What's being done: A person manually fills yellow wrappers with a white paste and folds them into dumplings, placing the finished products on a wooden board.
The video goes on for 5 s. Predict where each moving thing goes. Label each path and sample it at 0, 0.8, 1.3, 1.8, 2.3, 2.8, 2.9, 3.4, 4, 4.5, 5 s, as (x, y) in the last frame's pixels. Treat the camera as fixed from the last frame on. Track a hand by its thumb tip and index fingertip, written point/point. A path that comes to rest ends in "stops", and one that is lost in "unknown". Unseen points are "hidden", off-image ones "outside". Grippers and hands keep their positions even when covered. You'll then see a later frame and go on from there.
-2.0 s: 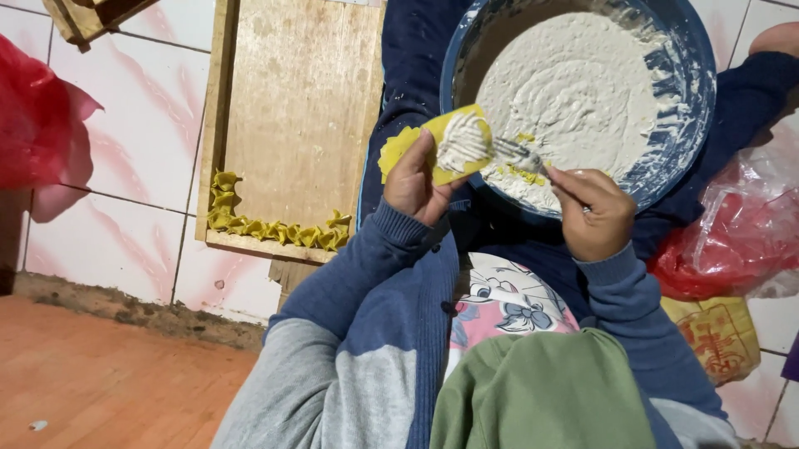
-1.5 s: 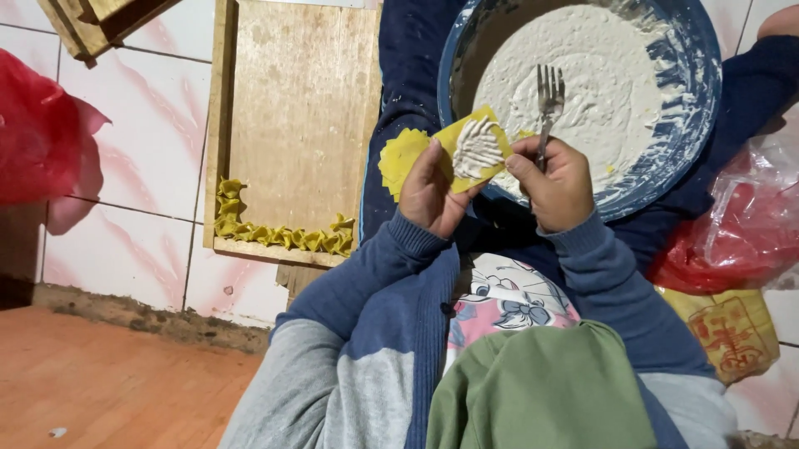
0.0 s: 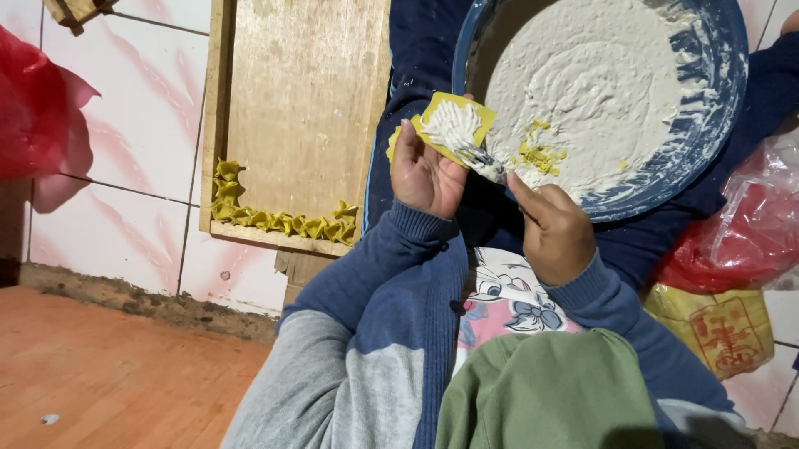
metal fork: (502, 175) (554, 164) (560, 147) (499, 169) (505, 160) (534, 162) (520, 163) (550, 149) (588, 111) (570, 128) (555, 129)
yellow dumpling wrapper: (453, 128) (440, 123) (446, 123) (454, 128) (459, 129) (444, 119) (455, 125) (464, 129) (516, 114) stops
left hand: (404, 118)/(442, 100) (391, 127)/(430, 100) (399, 127)/(436, 102) (409, 123)/(442, 109) (414, 125)/(446, 109) (393, 122)/(427, 103) (405, 127)/(439, 113) (406, 129)/(445, 116) (473, 87)/(511, 87) (476, 88)/(506, 80) (477, 86)/(500, 81)
right hand: (530, 200)/(509, 170) (574, 173)/(573, 177) (579, 166)/(578, 153) (520, 180)/(510, 167) (530, 169)/(520, 156) (549, 173)/(545, 158) (539, 173)/(533, 160) (563, 170)/(558, 161) (559, 133)/(572, 132) (558, 129)/(556, 109) (552, 127)/(546, 115)

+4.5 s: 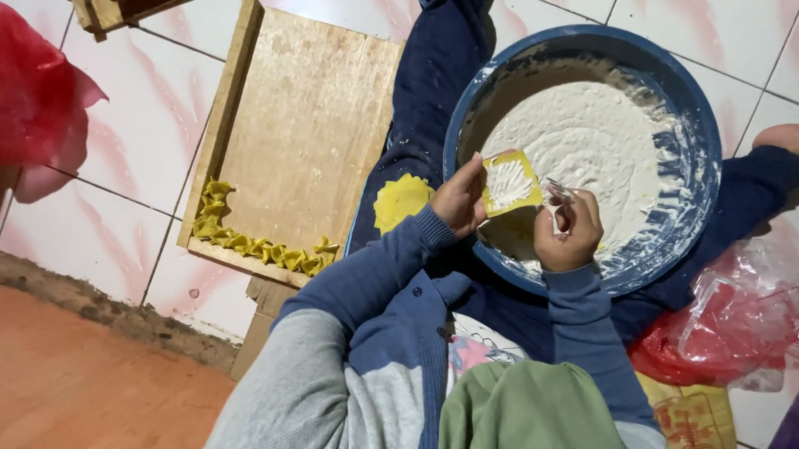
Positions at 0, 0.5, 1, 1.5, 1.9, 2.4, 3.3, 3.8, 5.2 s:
metal fork: (558, 203) (545, 202) (539, 209) (544, 236) (538, 240) (567, 233) (583, 241) (574, 247) (564, 249)
yellow dumpling wrapper: (509, 182) (512, 181) (516, 187) (516, 203) (514, 208) (529, 196) (535, 198) (532, 206) (530, 208)
left hand: (478, 156)/(504, 153) (480, 154)/(499, 153) (490, 150)/(499, 155) (513, 162)/(531, 181) (517, 172)/(532, 196) (506, 165)/(534, 181) (520, 190)/(533, 184) (529, 200)/(535, 189) (527, 206)/(531, 194)
right hand: (547, 202)/(548, 186) (543, 200)/(538, 189) (539, 194)/(541, 195) (531, 202)/(534, 200) (525, 202)/(533, 198) (545, 196)/(555, 193) (545, 197)/(554, 196) (538, 202)/(545, 199) (545, 207)/(545, 199)

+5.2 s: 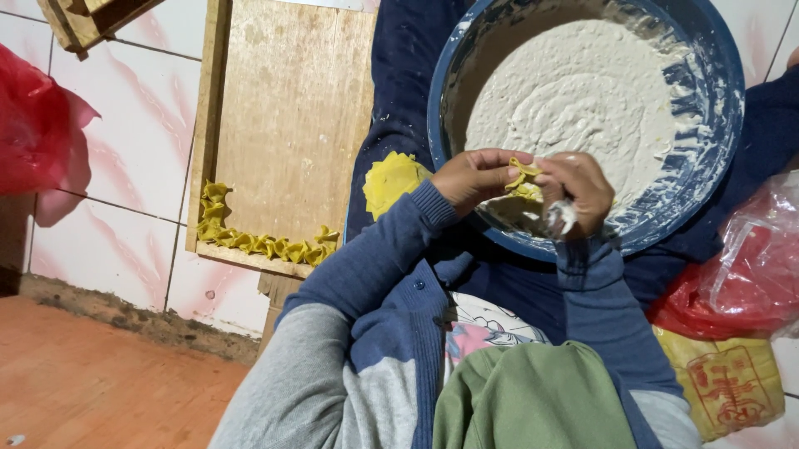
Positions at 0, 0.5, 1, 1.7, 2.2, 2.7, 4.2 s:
metal fork: (562, 215) (583, 167) (586, 171) (588, 170) (579, 181) (565, 191) (559, 195)
yellow dumpling wrapper: (523, 175) (525, 160) (530, 165) (530, 168) (534, 158) (535, 159) (264, 152)
left hand: (520, 173)/(525, 159) (512, 159)/(522, 142) (517, 164)/(523, 147) (521, 167)/(524, 150) (526, 172)/(526, 144) (523, 173)/(527, 145) (271, 157)/(256, 151)
right hand: (538, 172)/(537, 163) (552, 154)/(549, 148) (541, 163)/(551, 152) (553, 152)/(550, 153) (530, 170)/(552, 144) (533, 163)/(542, 153) (544, 188)/(534, 178)

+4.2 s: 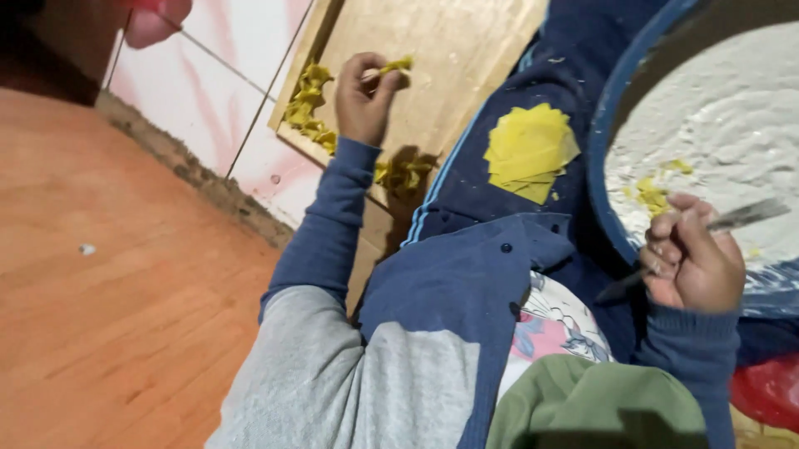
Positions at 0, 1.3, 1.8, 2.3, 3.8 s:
metal fork: (705, 228) (619, 218) (650, 238) (679, 249) (642, 236)
yellow dumpling wrapper: (393, 67) (319, 123) stops
left hand: (396, 75)/(384, 64) (420, 109)/(429, 84) (611, 396)/(661, 424) (616, 411)/(661, 440) (520, 149)/(530, 145)
right hand: (691, 214)/(681, 199) (583, 251)/(574, 240) (608, 265)/(601, 252) (635, 276)/(637, 245) (662, 259)/(655, 250)

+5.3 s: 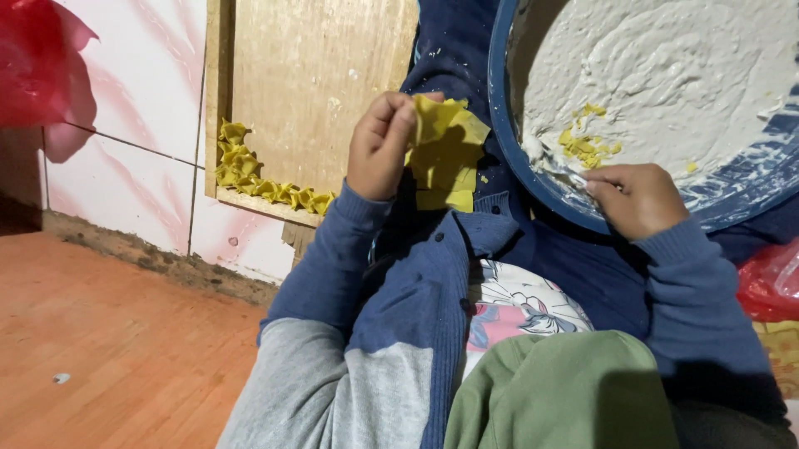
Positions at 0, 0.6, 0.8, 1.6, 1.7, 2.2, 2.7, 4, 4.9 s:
metal fork: (577, 181) (583, 121) (580, 115) (605, 131) (593, 131) (603, 134) (571, 132) (601, 137) (669, 61)
yellow dumpling wrapper: (439, 127) (521, 100) (534, 100) (507, 84) (515, 103) (520, 132) (518, 99) (535, 178) (515, 91)
left hand: (412, 112)/(417, 119) (497, 86)/(503, 81) (500, 81)/(524, 79) (474, 69)/(502, 70) (491, 85)/(522, 82) (493, 102)/(518, 112) (486, 92)/(510, 94) (564, 112)/(559, 153) (471, 65)/(511, 67)
right hand: (595, 189)/(589, 176) (592, 155)/(592, 142) (591, 145)/(593, 128) (628, 155)/(631, 137) (631, 143)/(629, 132) (645, 140)/(641, 126) (596, 160)/(593, 137) (682, 76)/(656, 88) (658, 118)/(656, 94)

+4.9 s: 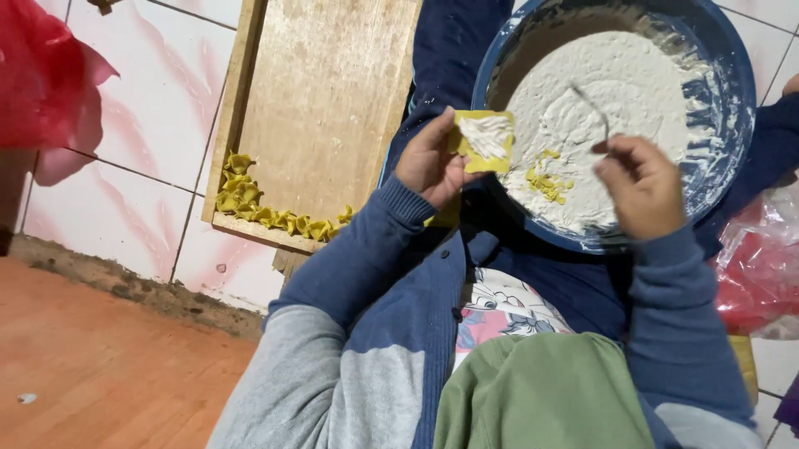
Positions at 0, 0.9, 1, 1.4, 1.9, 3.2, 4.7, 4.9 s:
metal fork: (603, 122) (445, 177) (442, 184) (440, 188) (485, 164) (460, 120) (480, 152) (479, 154)
yellow dumpling wrapper: (483, 140) (332, 120) (330, 121) (340, 125) (368, 128) (419, 118) (410, 127) (411, 128)
yellow dumpling wrapper: hidden (434, 200) (434, 200) (433, 201) (438, 183) (419, 146) (425, 152) (425, 152)
left hand: (446, 116)/(479, 121) (291, 113)/(324, 101) (289, 117)/(316, 115) (299, 112)/(322, 116) (331, 116)/(358, 107) (387, 127)/(409, 106) (412, 166)/(408, 112) (412, 161)/(410, 122)
right hand: (599, 166)/(596, 147) (448, 205)/(456, 195) (449, 217)/(455, 199) (450, 208)/(454, 201) (470, 186)/(470, 181) (440, 142)/(445, 141) (464, 171)/(463, 168) (464, 172)/(460, 168)

